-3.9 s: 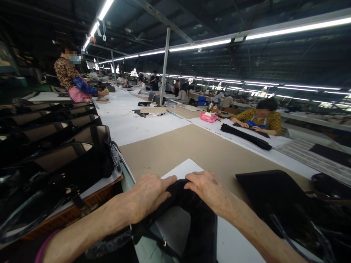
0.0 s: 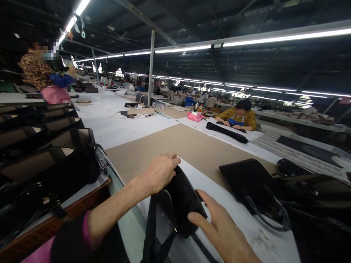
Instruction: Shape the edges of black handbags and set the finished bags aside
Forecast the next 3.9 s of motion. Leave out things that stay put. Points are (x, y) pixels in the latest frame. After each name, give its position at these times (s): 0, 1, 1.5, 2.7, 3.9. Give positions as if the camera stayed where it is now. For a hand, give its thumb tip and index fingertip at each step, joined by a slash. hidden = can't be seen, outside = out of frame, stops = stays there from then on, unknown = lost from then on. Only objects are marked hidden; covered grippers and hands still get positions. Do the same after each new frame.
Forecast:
left hand: (174, 173)/(177, 170) (172, 183)/(180, 178) (173, 183)/(180, 177) (167, 181)/(177, 174) (174, 173)/(182, 170)
right hand: (196, 213)/(195, 194) (202, 201)/(201, 193) (201, 198)/(199, 193) (191, 187)/(184, 191) (190, 179)/(186, 178)

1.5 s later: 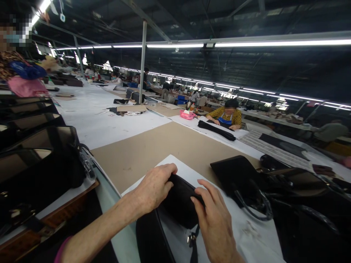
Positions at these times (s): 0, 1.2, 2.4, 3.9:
black handbag: (169, 218) (167, 214) (168, 211) (173, 226)
left hand: (168, 184)/(176, 178) (161, 182)/(172, 174) (168, 173)/(177, 169) (193, 190)/(193, 186)
right hand: (196, 198)/(194, 193) (186, 187)/(179, 191) (185, 179)/(181, 178) (202, 192)/(200, 204)

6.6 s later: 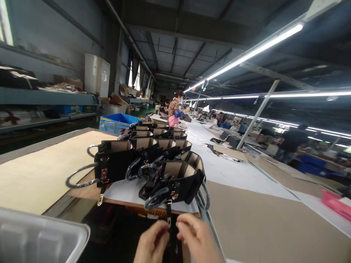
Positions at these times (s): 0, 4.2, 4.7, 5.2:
black handbag: (178, 183) (178, 183) outside outside
left hand: (170, 229)/(171, 225) outside outside outside

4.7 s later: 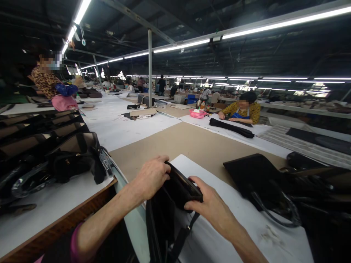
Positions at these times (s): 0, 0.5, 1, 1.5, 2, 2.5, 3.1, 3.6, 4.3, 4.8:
black handbag: (171, 208) (188, 212) (190, 215) (190, 212) (187, 207) (188, 209) (187, 209) (177, 208) (174, 209) (183, 211)
left hand: (168, 176)/(170, 180) (176, 177)/(172, 181) (177, 177)/(172, 179) (177, 176)/(172, 178) (175, 175)/(173, 175) (175, 174)/(174, 176) (176, 174)/(173, 177) (164, 179)/(168, 171) (167, 175)/(173, 180) (151, 171)/(155, 176)
right hand: (191, 201)/(189, 187) (206, 189)/(199, 183) (206, 188)/(202, 186) (205, 183)/(204, 190) (205, 182)/(204, 190) (201, 180)/(199, 182) (195, 178)/(197, 187) (179, 175)/(182, 181) (176, 175)/(177, 180) (184, 166)/(187, 174)

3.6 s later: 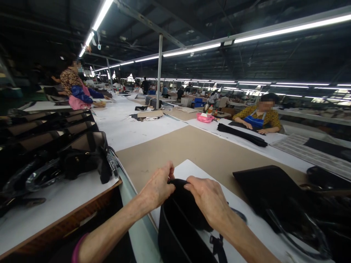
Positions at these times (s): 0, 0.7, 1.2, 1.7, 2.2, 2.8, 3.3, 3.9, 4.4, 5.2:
black handbag: (185, 221) (182, 223) (193, 226) (209, 225) (207, 227) (206, 234) (201, 227) (201, 227) (191, 220) (188, 219)
left hand: (171, 187)/(175, 178) (174, 183)/(180, 189) (159, 178)/(162, 183) (193, 210)/(193, 177) (178, 193)/(186, 183) (209, 198)/(206, 201) (206, 194)/(203, 195) (208, 201)/(206, 200) (169, 210)/(170, 200) (171, 196)/(170, 205)
right hand: (187, 184)/(190, 191) (184, 184)/(185, 188) (193, 174)/(196, 183) (230, 194)/(237, 210) (237, 210)/(250, 229) (237, 214)/(247, 238) (220, 202)/(226, 207) (223, 202)/(211, 201) (214, 197)/(212, 203) (212, 191)/(218, 203)

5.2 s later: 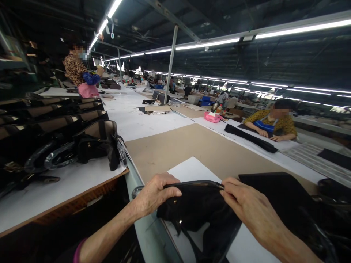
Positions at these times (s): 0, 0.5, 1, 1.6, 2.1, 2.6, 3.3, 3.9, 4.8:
black handbag: (199, 213) (204, 215) (202, 211) (206, 212) (205, 211) (204, 221) (198, 226) stops
left hand: (184, 189)/(182, 198) (184, 191)/(188, 187) (192, 185)/(189, 187) (200, 184)/(203, 189) (199, 182)/(203, 182) (206, 188)/(205, 193) (201, 191)/(200, 199) (199, 190)/(195, 198) (211, 193)/(204, 196)
right hand: (224, 190)/(229, 202) (228, 190)/(235, 203) (226, 187)/(231, 201) (227, 187)/(232, 201) (226, 187)/(229, 199) (228, 201)/(226, 197) (221, 197)/(213, 197) (220, 195)/(225, 202) (221, 194)/(231, 209)

